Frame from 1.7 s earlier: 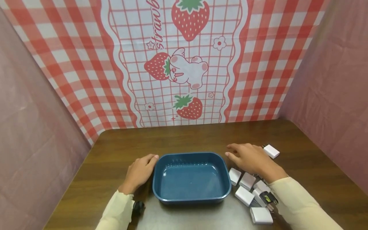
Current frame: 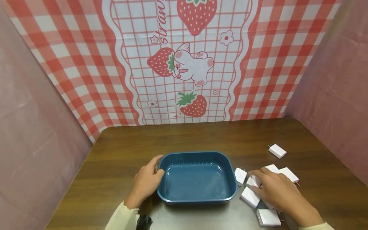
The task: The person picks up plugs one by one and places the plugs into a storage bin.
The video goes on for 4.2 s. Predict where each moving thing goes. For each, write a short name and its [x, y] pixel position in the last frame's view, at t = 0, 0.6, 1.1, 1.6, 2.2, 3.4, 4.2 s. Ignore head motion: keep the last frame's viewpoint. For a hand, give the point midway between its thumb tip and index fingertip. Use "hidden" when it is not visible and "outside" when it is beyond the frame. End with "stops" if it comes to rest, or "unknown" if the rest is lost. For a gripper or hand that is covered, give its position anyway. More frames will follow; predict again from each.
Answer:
white USB charger plug: [254, 182] [254, 182] [254, 181] [254, 177] [251, 169] [207, 171] [184, 183]
right hand: [253, 181] [253, 180] [253, 178] [253, 176] [253, 169] [209, 173] [185, 184]

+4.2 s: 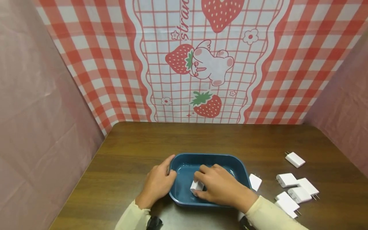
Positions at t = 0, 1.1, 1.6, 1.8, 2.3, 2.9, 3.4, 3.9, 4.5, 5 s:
right hand: [198, 186] [206, 183] [223, 179] [231, 176] [256, 171] [275, 179] [290, 178] [297, 179] [290, 182] [294, 184]

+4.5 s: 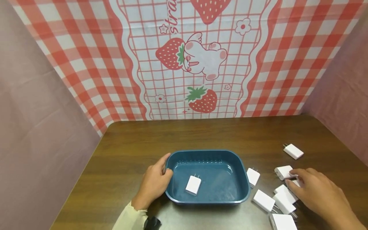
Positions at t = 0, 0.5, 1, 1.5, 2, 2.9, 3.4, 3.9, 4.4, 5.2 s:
white USB charger plug: [295, 184] [299, 185] [299, 186] [299, 186] [297, 183] [279, 172] [258, 164] [245, 166] [229, 168] [200, 176]
right hand: [289, 176] [293, 178] [295, 180] [297, 180] [296, 176] [280, 168] [261, 162] [249, 164] [233, 166] [203, 177]

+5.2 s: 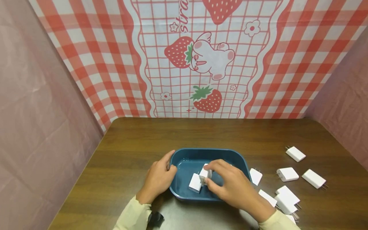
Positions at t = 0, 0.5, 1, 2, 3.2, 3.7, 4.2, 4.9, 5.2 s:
white USB charger plug: [205, 174] [192, 177] [185, 179] [184, 182] stops
right hand: [208, 175] [194, 177] [187, 177] [195, 176] [235, 164] [260, 165] [278, 172] [286, 178] [286, 181]

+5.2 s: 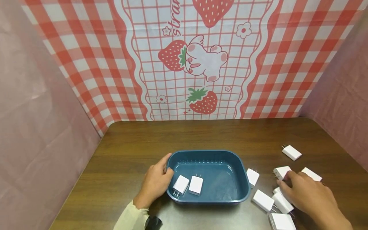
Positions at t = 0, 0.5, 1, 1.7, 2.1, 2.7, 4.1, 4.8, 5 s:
white USB charger plug: [278, 190] [278, 190] [281, 190] [281, 189] [282, 187] [282, 184] [274, 170] [266, 166] [260, 166]
right hand: [282, 180] [278, 182] [277, 188] [277, 187] [278, 180] [281, 175] [277, 166] [270, 164] [265, 164]

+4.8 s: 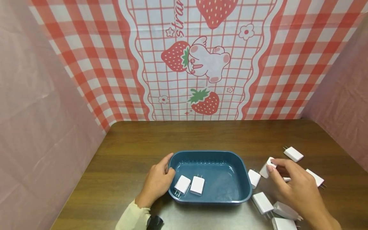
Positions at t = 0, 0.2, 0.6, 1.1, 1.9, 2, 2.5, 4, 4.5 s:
white USB charger plug: [268, 167] [262, 167] [244, 170] [229, 170] [204, 168] stops
right hand: [272, 165] [267, 166] [248, 168] [230, 170] [205, 170] [202, 171] [198, 170] [260, 163] [282, 163]

